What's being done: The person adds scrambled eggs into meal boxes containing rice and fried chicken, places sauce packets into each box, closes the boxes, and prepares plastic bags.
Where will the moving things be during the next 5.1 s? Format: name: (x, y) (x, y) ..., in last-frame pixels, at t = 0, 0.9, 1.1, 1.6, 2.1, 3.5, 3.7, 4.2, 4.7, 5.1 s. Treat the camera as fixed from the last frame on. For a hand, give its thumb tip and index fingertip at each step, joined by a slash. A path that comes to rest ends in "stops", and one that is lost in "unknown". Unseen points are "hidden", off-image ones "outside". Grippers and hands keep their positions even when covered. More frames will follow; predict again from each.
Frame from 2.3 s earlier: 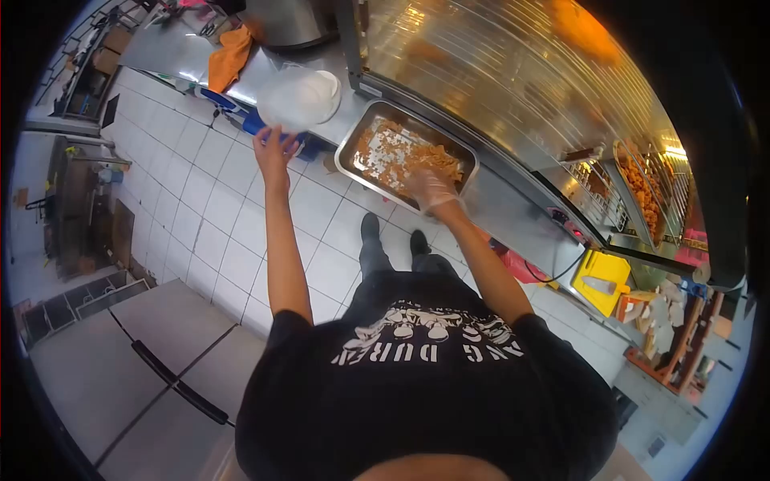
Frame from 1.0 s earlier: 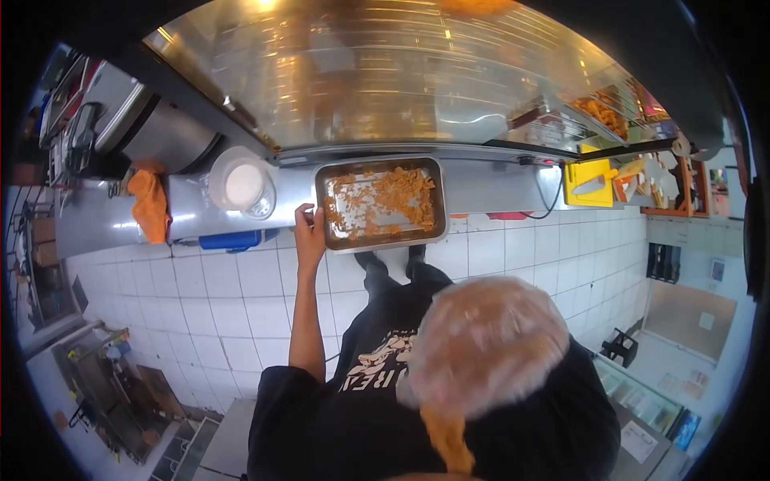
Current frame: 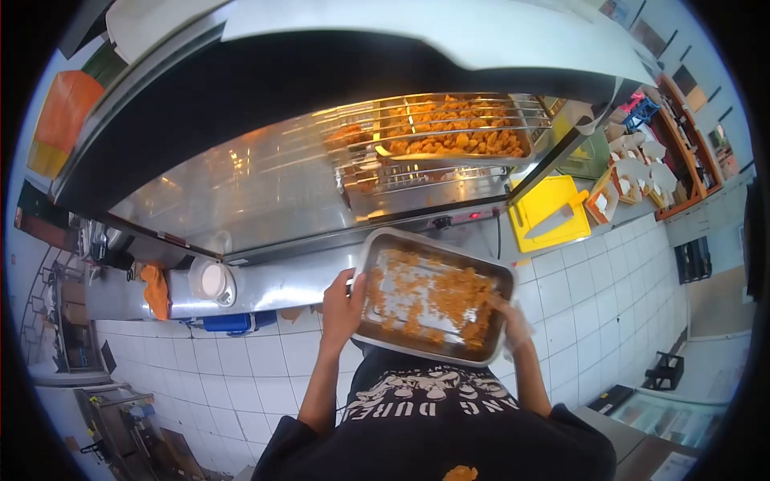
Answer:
metal tray with fried chicken scraps: (432, 297) (399, 122) (394, 110) (394, 110) (394, 110) (394, 110) (394, 110) hidden hidden hidden
metal tray full of fried chicken: (451, 129) (451, 129) (451, 129) (472, 132) (480, 156) (556, 175) (520, 144) hidden hidden hidden
sliding glass warmer door: (253, 186) (255, 193) (253, 188) (267, 189) (274, 203) (249, 189) (256, 191) (344, 172) (513, 172) (529, 178)
left hand: (362, 276)/(357, 274) (364, 228)/(351, 210) (361, 225)/(346, 208) (373, 222)/(347, 204) (486, 129)/(489, 109) (360, 205)/(338, 195) (364, 203)/(346, 196) (433, 196)/(419, 188) (553, 227)/(542, 201) (607, 237)/(602, 233)
right hand: (493, 301)/(487, 296) (456, 129)/(461, 126) (462, 136)/(471, 126) (523, 146)/(541, 147) (504, 182)/(504, 170) (602, 225)/(583, 207) (542, 168)/(540, 166) (514, 195)/(506, 178) (578, 241)/(569, 239) (593, 236)/(587, 237)

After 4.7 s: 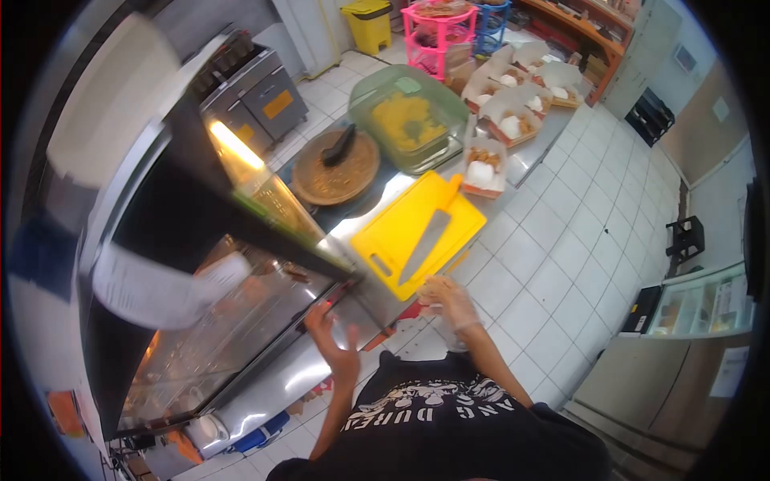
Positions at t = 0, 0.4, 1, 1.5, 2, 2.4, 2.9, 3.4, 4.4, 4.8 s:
sliding glass warmer door: (247, 331) (278, 310) hidden hidden hidden hidden hidden hidden hidden hidden
green plastic food cover: (408, 119) (408, 119) (408, 110) (396, 99) (349, 162) (352, 182) stops
metal serving spoon: hidden hidden hidden hidden (414, 114) (414, 114) (408, 119) (402, 114) (426, 89) (497, 132)
left hand: (353, 322)/(325, 304) (489, 233)/(480, 233) (398, 228)/(385, 221) (413, 150)/(410, 163) (375, 233)/(368, 238) (385, 232)/(378, 251) (424, 148)/(412, 151) (421, 140)/(406, 156) (466, 153)/(459, 152) (507, 195)/(474, 199)
right hand: (433, 281)/(427, 280) (474, 238)/(470, 241) (401, 91)/(413, 81) (401, 61)/(405, 66) (346, 121)/(355, 129) (368, 135)/(372, 146) (420, 130)/(415, 132) (422, 115)/(412, 115) (445, 90)/(445, 89) (516, 131)/(511, 135)

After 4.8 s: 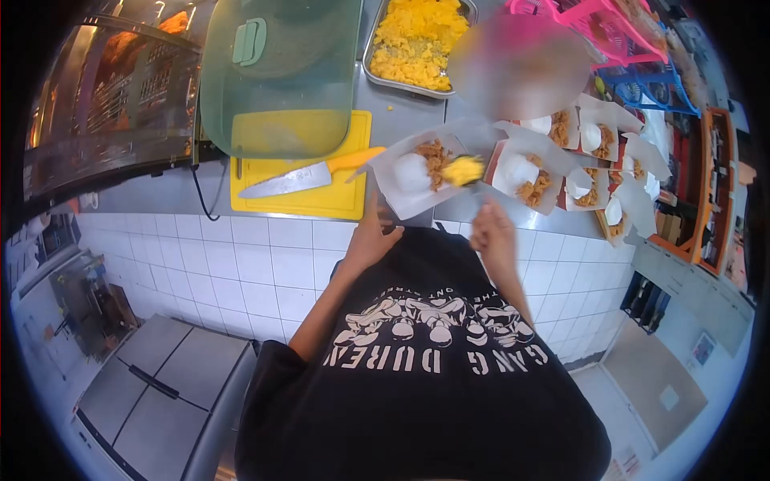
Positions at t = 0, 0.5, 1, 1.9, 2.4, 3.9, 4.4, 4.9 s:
metal serving spoon: (467, 176) (490, 142) (418, 17) (452, 50) (417, 37) (508, 181) (461, 108) (404, 41)
left hand: (401, 230)/(372, 192) (385, 225)/(376, 202) (420, 88)/(416, 91) (398, 82)/(396, 84) (387, 71)/(386, 74) (487, 219)/(483, 206) (387, 79)/(382, 73) (393, 79)/(380, 69)
right hand: (487, 205)/(477, 198) (497, 185)/(492, 163) (425, 39)/(427, 35) (465, 57)/(453, 57) (430, 59)/(428, 58) (505, 216)/(510, 194) (545, 104)/(541, 90) (415, 56)/(416, 56)

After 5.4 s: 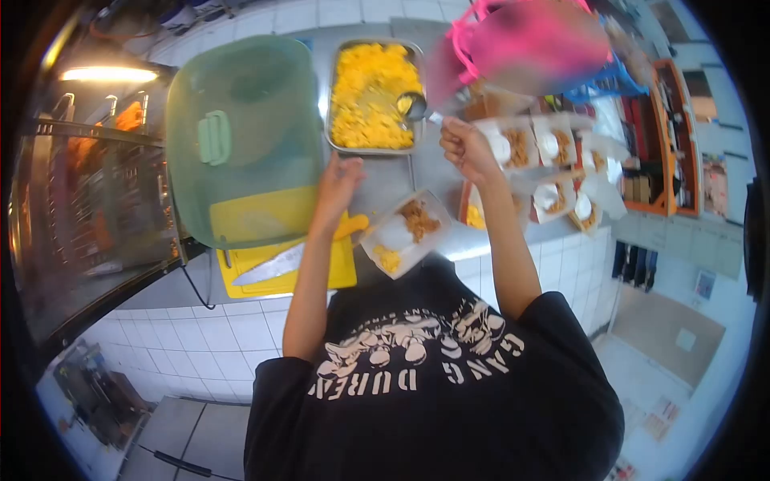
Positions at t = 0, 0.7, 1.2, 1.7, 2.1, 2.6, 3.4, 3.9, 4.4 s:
metal serving spoon: (416, 109) (526, 192) (387, 108) (381, 104) (454, 169) (403, 246) (378, 63) (368, 107) (382, 110)
left hand: (359, 161)/(338, 151) (361, 172)/(347, 165) (362, 149)/(338, 143) (355, 157)/(334, 148) (371, 248)/(365, 210) (371, 237)/(372, 224) (359, 145)/(363, 153) (354, 146)/(362, 152) (361, 151)/(363, 159)
right hand: (446, 122)/(451, 130) (521, 224)/(525, 209) (396, 122)/(397, 120) (399, 102)/(396, 108) (491, 175)/(479, 174) (429, 263)/(418, 253) (390, 85)/(388, 81) (388, 119)/(387, 119) (404, 108)/(409, 113)

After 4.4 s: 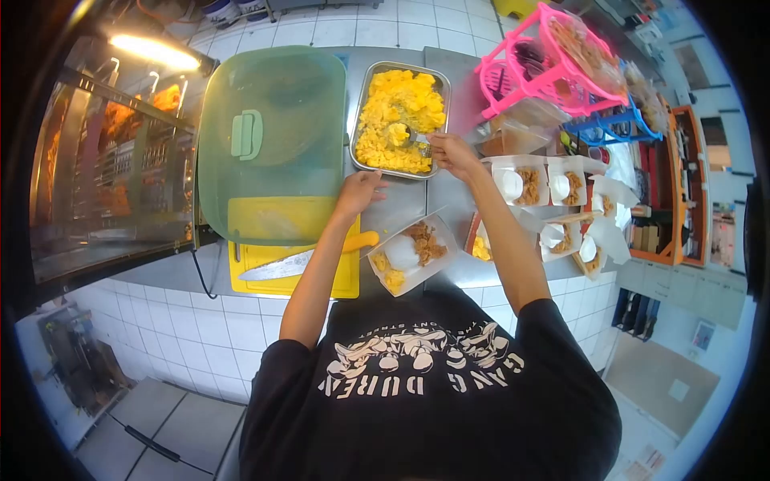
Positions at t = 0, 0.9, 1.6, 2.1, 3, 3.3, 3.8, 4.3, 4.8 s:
metal serving spoon: (405, 135) (525, 182) (467, 115) (407, 102) (394, 136) (394, 145) (409, 129) (544, 158) (557, 249)
left hand: (381, 170)/(382, 178) (520, 243)/(524, 217) (433, 168)/(420, 160) (388, 173)/(387, 188) (377, 170)/(368, 175) (378, 169)/(370, 175) (381, 171)/(377, 180) (396, 184)/(390, 180) (456, 204)/(448, 197)
right hand: (426, 135)/(430, 141) (539, 197)/(534, 187) (488, 130)/(481, 124) (401, 122)/(402, 122) (410, 152)/(406, 150) (403, 144)/(402, 143) (434, 130)/(442, 136) (566, 185)/(568, 195) (558, 270)/(560, 260)

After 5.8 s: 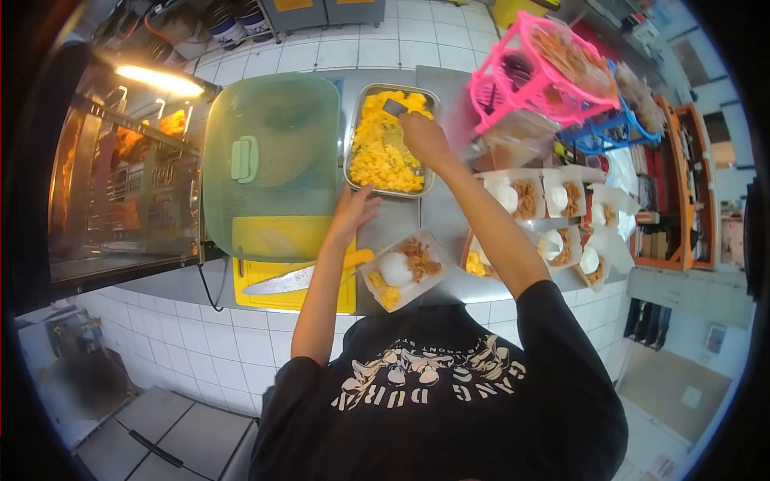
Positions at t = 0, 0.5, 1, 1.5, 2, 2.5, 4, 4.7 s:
metal serving spoon: (396, 109) (385, 134) (394, 158) (486, 139) (609, 269) (621, 252) (386, 160) (394, 159)
left hand: (371, 184)/(358, 178) (367, 183)/(353, 177) (366, 188)/(356, 175) (359, 200)/(352, 186) (451, 215)/(437, 196) (427, 227)/(409, 211) (368, 192)/(345, 180) (370, 195)/(347, 182)
right hand: (407, 128)/(406, 126) (399, 147)/(398, 146) (408, 153)/(406, 161) (515, 164)/(519, 177) (605, 284)/(603, 279) (623, 274)/(617, 276) (400, 158)/(401, 166) (399, 167)/(403, 168)

